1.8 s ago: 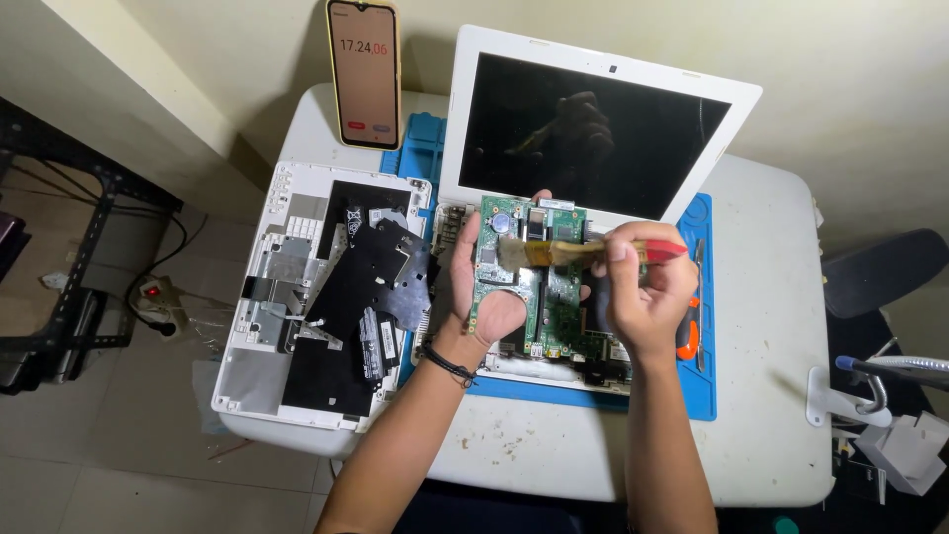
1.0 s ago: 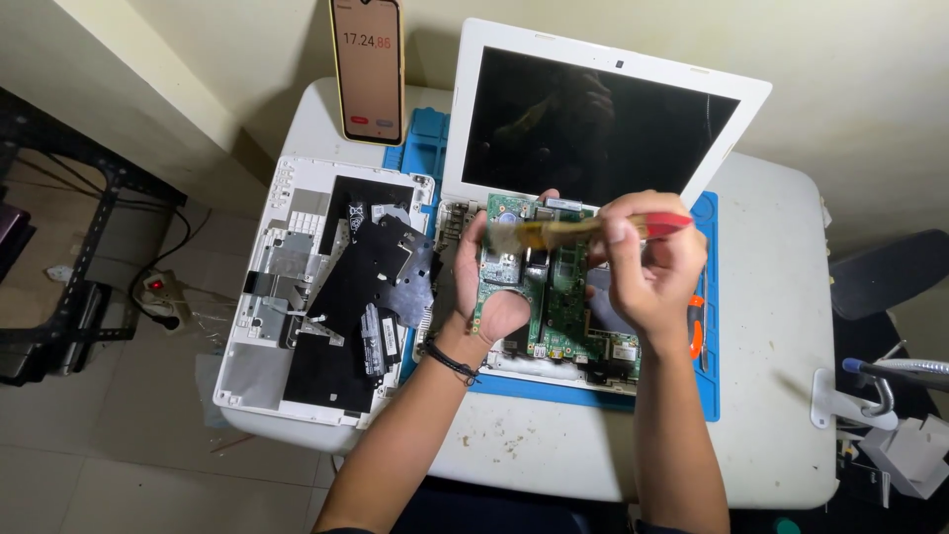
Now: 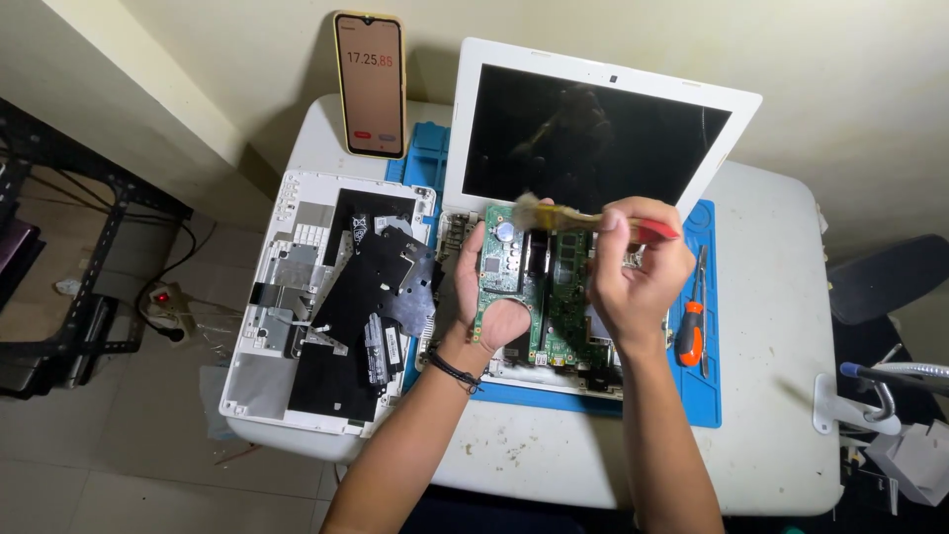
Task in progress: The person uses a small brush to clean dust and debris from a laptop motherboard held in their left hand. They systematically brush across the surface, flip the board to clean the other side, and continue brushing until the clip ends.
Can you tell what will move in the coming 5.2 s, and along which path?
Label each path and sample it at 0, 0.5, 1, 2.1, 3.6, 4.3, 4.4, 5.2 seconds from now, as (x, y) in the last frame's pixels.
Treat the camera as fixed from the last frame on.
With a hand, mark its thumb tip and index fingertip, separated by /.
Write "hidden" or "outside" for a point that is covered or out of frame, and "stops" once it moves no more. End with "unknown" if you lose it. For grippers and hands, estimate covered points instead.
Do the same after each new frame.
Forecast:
wooden paintbrush with red handle tip: (595, 221) (590, 227) (594, 215) (585, 236) (537, 293) (577, 263) (576, 267) (610, 228)
left hand: (479, 216)/(543, 198) (481, 216)/(544, 202) (484, 224)/(527, 214) (486, 223)/(526, 221) (474, 211)/(538, 201) (490, 208)/(563, 208) (479, 210)/(538, 200) (483, 216)/(556, 209)
right hand: (623, 209)/(612, 207) (616, 214)/(607, 212) (623, 213)/(615, 206) (590, 251)/(588, 245) (548, 279)/(547, 284) (601, 253)/(592, 247) (595, 249)/(589, 256) (636, 231)/(630, 228)

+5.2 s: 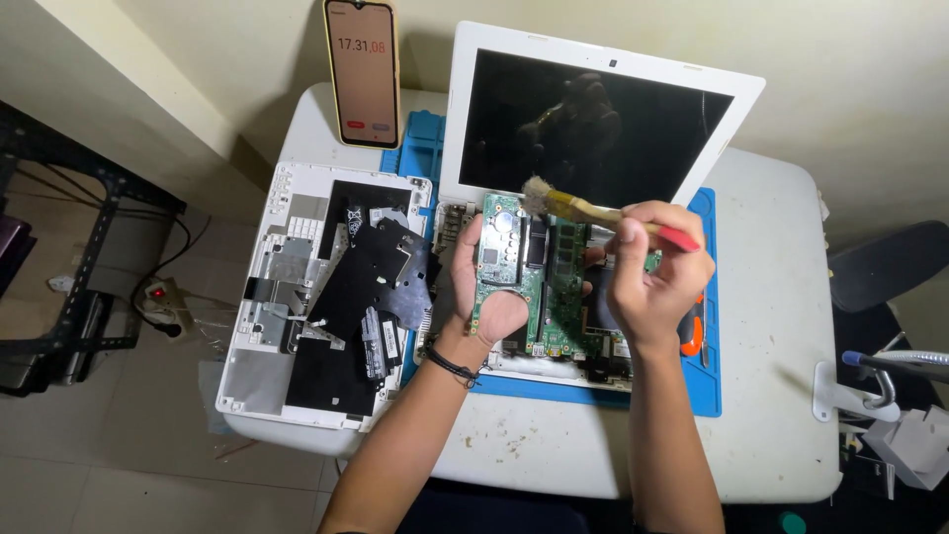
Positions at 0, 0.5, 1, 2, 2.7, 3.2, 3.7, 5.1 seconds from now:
green laptop motherboard: (532, 274) (523, 270) (530, 274) (522, 269) (515, 264) (516, 263) (514, 261) (504, 260)
wooden paintbrush with red handle tip: (609, 218) (596, 253) (616, 236) (630, 228) (587, 265) (600, 299) (592, 293) (617, 298)
left hand: (479, 207)/(554, 199) (466, 207)/(531, 186) (482, 208)/(549, 192) (466, 208)/(538, 180) (459, 207)/(520, 179) (453, 207)/(527, 184) (453, 205)/(531, 188) (441, 207)/(524, 186)
right hand: (635, 221)/(629, 217) (609, 259)/(606, 254) (648, 227)/(634, 226) (663, 217)/(647, 216) (607, 256)/(601, 259) (614, 281)/(609, 292) (611, 283)/(603, 288) (629, 279)/(624, 288)

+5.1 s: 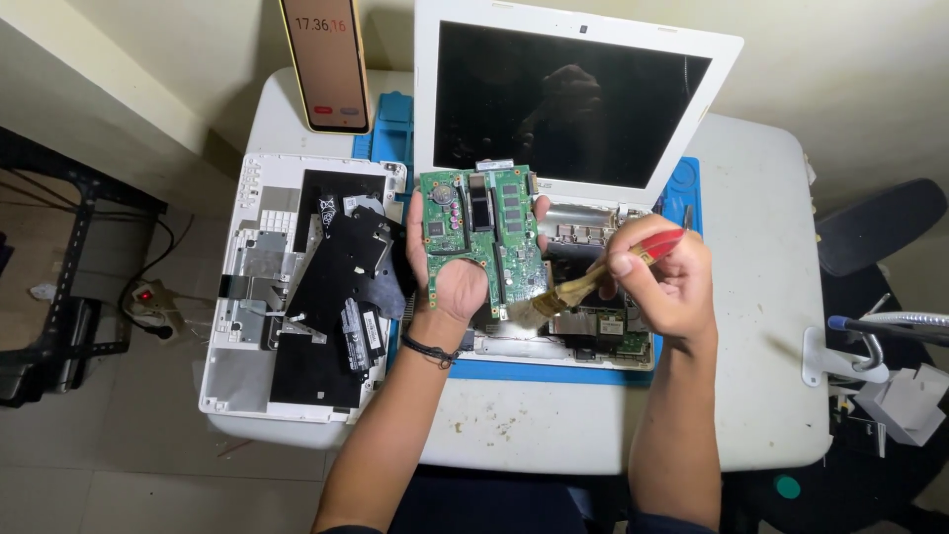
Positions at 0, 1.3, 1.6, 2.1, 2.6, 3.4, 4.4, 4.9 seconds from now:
green laptop motherboard: (482, 243) (491, 251) (496, 251) (497, 250) (508, 253) (501, 254) stops
wooden paintbrush with red handle tip: (596, 276) (632, 258) (618, 248) (608, 248) (638, 197) (649, 213) (671, 207) (671, 208)
left hand: (413, 191)/(499, 164) (425, 193)/(510, 165) (429, 192)/(512, 163) (431, 192)/(514, 164) (446, 194)/(528, 169) (443, 192)/(520, 167) stops
right hand: (607, 256)/(604, 265) (654, 223)/(647, 234) (640, 214)/(631, 223) (633, 211)/(626, 221) (674, 187)/(664, 185) (693, 189)/(679, 195) (727, 186)/(711, 194) (717, 182)/(705, 194)

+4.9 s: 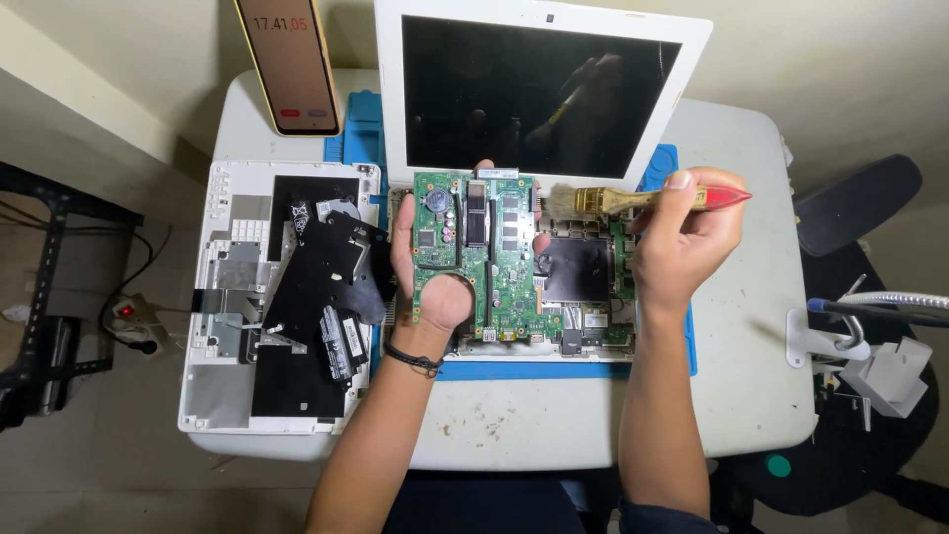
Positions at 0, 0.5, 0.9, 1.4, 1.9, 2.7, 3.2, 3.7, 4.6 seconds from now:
green laptop motherboard: (474, 255) (471, 254) (476, 254) (480, 255) (475, 251) (469, 245) (464, 243) stops
wooden paintbrush with red handle tip: (645, 200) (646, 193) (621, 198) (627, 194) (614, 212) (609, 234) (586, 252) (619, 244) (619, 268)
left hand: (411, 194)/(488, 161) (406, 201)/(472, 162) (418, 198)/(489, 167) (420, 198)/(489, 168) (410, 196)/(470, 161) (402, 195)/(469, 160) (392, 197)/(462, 155) stops
right hand: (688, 173)/(678, 185) (703, 171)/(687, 182) (661, 176)/(653, 184) (667, 183)/(654, 187) (654, 193)/(642, 196) (637, 198)/(624, 211) (611, 216)/(601, 229) (657, 213)/(642, 219) (644, 227)/(636, 238)

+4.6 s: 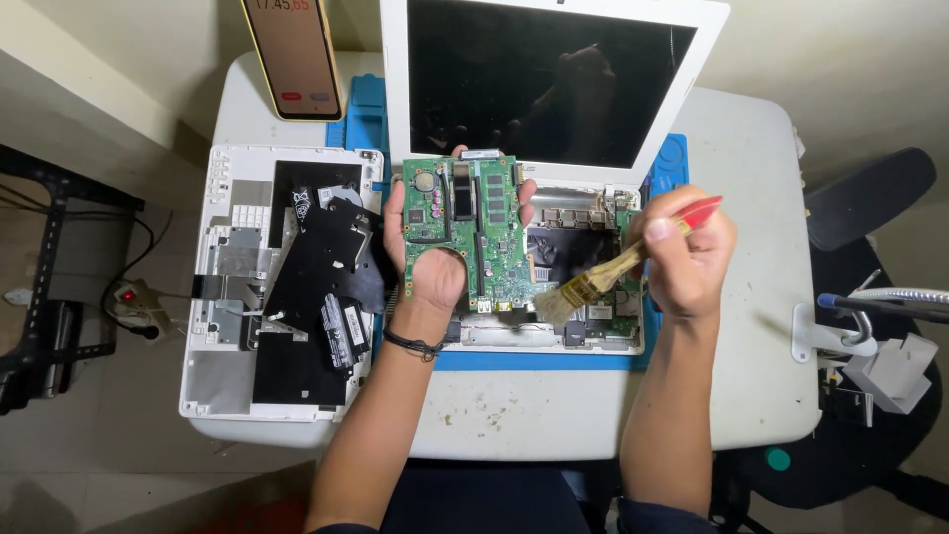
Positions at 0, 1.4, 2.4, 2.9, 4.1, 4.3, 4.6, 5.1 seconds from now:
green laptop motherboard: (463, 233) (467, 233) (466, 234) (469, 234) (486, 242) (488, 243) (491, 243) (483, 240)
wooden paintbrush with red handle tip: (627, 260) (605, 252) (638, 247) (567, 260) (634, 183) (647, 179) (659, 172) (619, 202)
left hand: (394, 184)/(462, 144) (398, 183)/(466, 145) (396, 184)/(466, 142) (400, 185)/(469, 143) (429, 185)/(502, 149) (429, 185)/(499, 148) (434, 185)/(505, 151) (431, 184)/(496, 147)
right hand: (654, 218)/(646, 229) (625, 221)/(617, 231) (680, 204)/(665, 217) (582, 225)/(583, 236) (678, 156)/(669, 163) (682, 160)/(677, 166) (700, 148)/(693, 160) (648, 156)/(642, 174)

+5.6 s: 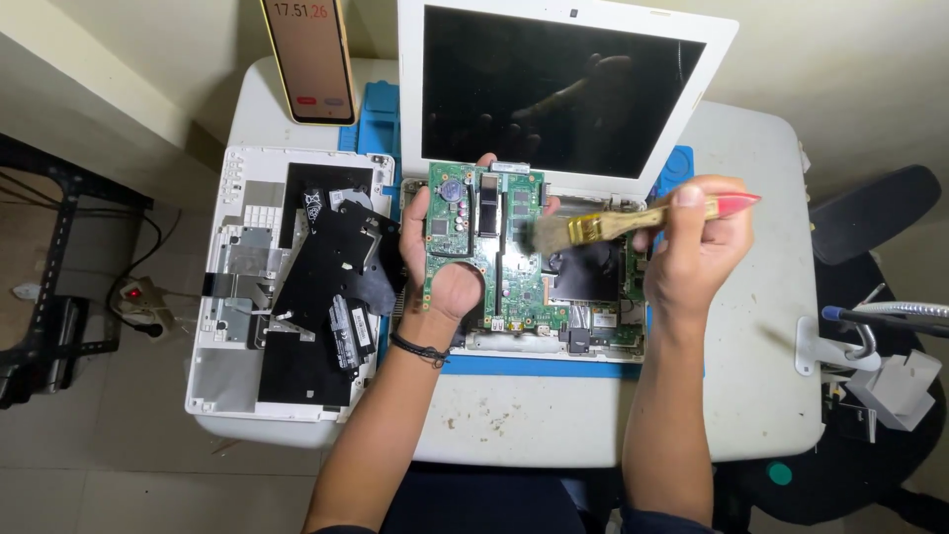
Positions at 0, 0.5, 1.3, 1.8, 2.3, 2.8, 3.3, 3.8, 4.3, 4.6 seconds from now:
green laptop motherboard: (485, 246) (475, 239) (467, 235) (473, 238) (474, 240) (474, 243) (482, 243) (480, 245) (483, 245) (489, 247)
wooden paintbrush with red handle tip: (645, 220) (648, 227) (637, 251) (636, 258) (667, 252) (628, 242) (565, 254) (642, 235) (610, 227) (620, 217)
left hand: (428, 188)/(487, 151) (407, 185)/(475, 146) (400, 188)/(462, 146) (407, 187)/(469, 148) (408, 185)/(469, 146) (407, 195)/(475, 154) (421, 189)/(484, 158) (418, 190)/(483, 155) (424, 189)/(486, 158) (429, 192)/(488, 156)
right hand: (690, 187)/(677, 197) (682, 190)/(676, 200) (658, 212)/(654, 223) (654, 226)/(652, 236) (705, 211)/(699, 224) (653, 212)/(647, 222) (582, 229)/(581, 235) (676, 198)/(676, 215) (639, 198)/(638, 211) (652, 189)/(651, 200)

